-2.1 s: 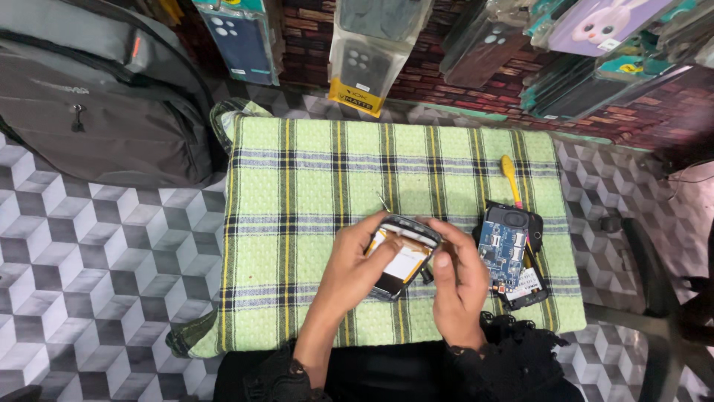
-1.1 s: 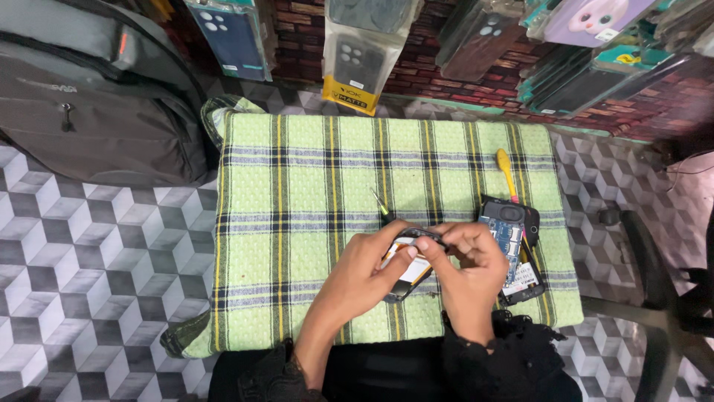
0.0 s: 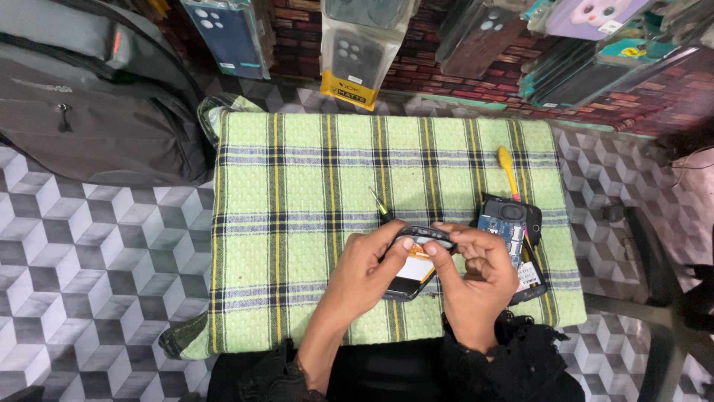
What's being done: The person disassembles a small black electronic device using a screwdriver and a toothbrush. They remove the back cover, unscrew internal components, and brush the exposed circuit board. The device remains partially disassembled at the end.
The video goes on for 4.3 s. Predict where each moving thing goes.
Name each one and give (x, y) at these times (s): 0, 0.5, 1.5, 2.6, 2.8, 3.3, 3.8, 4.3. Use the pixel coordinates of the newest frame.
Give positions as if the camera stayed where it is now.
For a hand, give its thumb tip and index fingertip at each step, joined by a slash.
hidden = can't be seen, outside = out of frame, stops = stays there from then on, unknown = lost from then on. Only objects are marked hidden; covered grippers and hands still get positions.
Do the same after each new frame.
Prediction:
phone front housing with white screen backing: (413, 262) (410, 252) (415, 253) (401, 250) (399, 252) (375, 246) (362, 245) (354, 262)
yellow and pink toothbrush: (517, 199) (517, 199) (517, 199) (517, 199) (517, 199) (523, 212) (515, 213) (553, 206)
left hand: (409, 242)/(413, 240) (409, 239)/(418, 226) (414, 240)/(427, 221) (392, 222)/(393, 214) (391, 220)/(395, 219) (362, 211)/(365, 203) (345, 213)/(338, 202) (330, 202)/(329, 184)
right hand: (430, 245)/(451, 235) (421, 237)/(432, 228) (433, 238)/(439, 237) (409, 235)/(441, 209) (406, 236)/(438, 210) (529, 224)/(535, 209) (520, 244)/(528, 220) (505, 230)/(531, 209)

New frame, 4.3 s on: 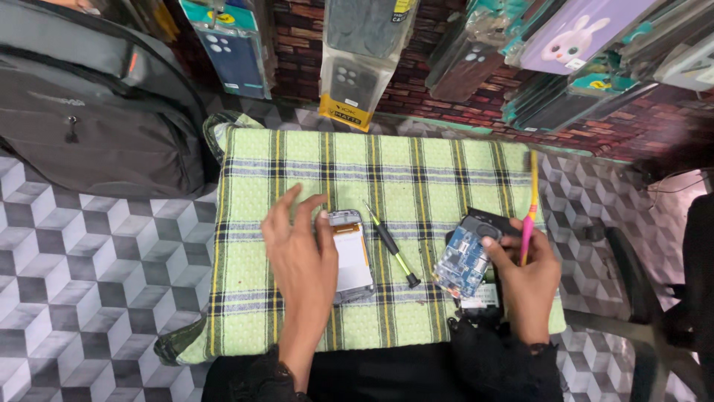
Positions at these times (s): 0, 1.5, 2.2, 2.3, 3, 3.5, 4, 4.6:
blue phone circuit board: (467, 257) (325, 236) (291, 230) (285, 231) (287, 240) (298, 241) (305, 247) (280, 238)
yellow and pink toothbrush: (530, 220) (386, 275) (391, 282) (411, 256) (404, 262) (406, 251) (402, 256) (383, 292)
left hand: (322, 215)/(322, 198) (285, 201)/(345, 179) (267, 202)/(323, 170) (264, 204)/(320, 169) (269, 206)/(329, 172) (279, 205)/(341, 175) (261, 219)/(355, 182) (249, 215)/(325, 173)
right hand: (488, 243)/(511, 222) (404, 272)/(394, 267) (409, 283)/(400, 271) (416, 275)/(411, 260) (407, 276)/(399, 269) (406, 268)/(403, 247) (402, 270)/(401, 251) (397, 291)/(391, 277)

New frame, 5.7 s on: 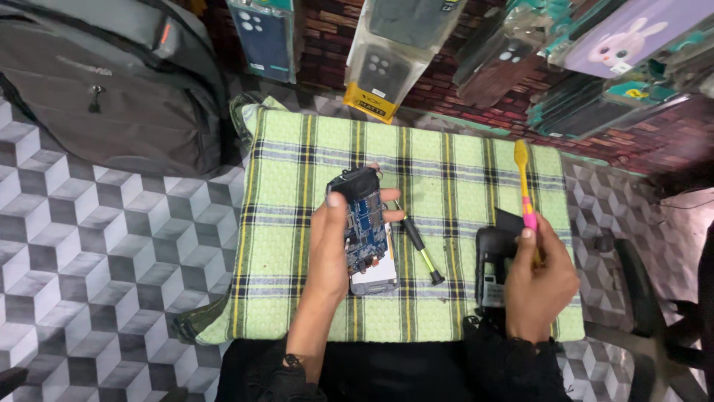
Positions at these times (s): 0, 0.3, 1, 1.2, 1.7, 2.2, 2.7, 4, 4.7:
phone front housing with white screen backing: (373, 264) (373, 264) (373, 264) (373, 264) (385, 248) (377, 248) (367, 249) (403, 246) (418, 244)
blue phone circuit board: (361, 221) (360, 219) (408, 243) (432, 251) (550, 225) (448, 233) (389, 247) (395, 247) (403, 247)
yellow and pink toothbrush: (529, 214) (512, 222) (517, 224) stops
left hand: (330, 193)/(374, 170) (328, 187)/(365, 184) (407, 225)/(410, 210) (431, 248)/(432, 217) (366, 226)/(352, 209) (348, 229)/(340, 207) (338, 224)/(352, 214) (384, 229)/(382, 199) (412, 231)/(409, 211)
right hand: (526, 230)/(537, 214) (511, 237)/(524, 219) (457, 269)/(451, 246) (456, 270)/(461, 241) (552, 254)/(571, 234) (465, 254)/(476, 226) (411, 259)/(413, 235) (406, 248)/(414, 225) (414, 246)/(416, 237)

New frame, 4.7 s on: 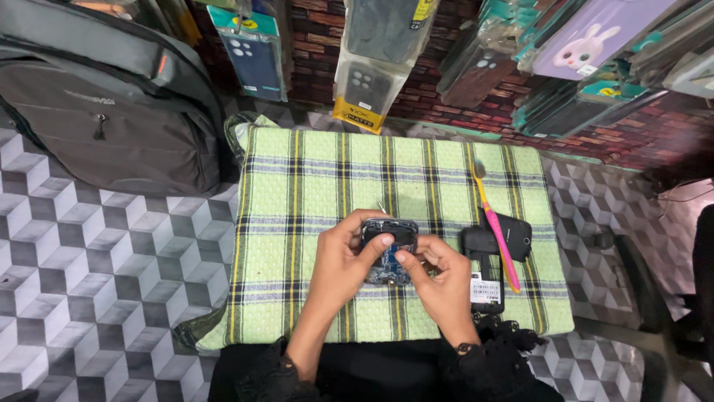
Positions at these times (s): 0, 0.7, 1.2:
phone front housing with white screen backing: (388, 248) (412, 244) (414, 243)
blue phone circuit board: (388, 254) (409, 248) (410, 247)
left hand: (394, 238)/(391, 219) (391, 269)/(388, 230) (380, 248)/(385, 238)
right hand: (399, 252)/(401, 244) (433, 237)/(436, 227) (435, 234)/(437, 224)

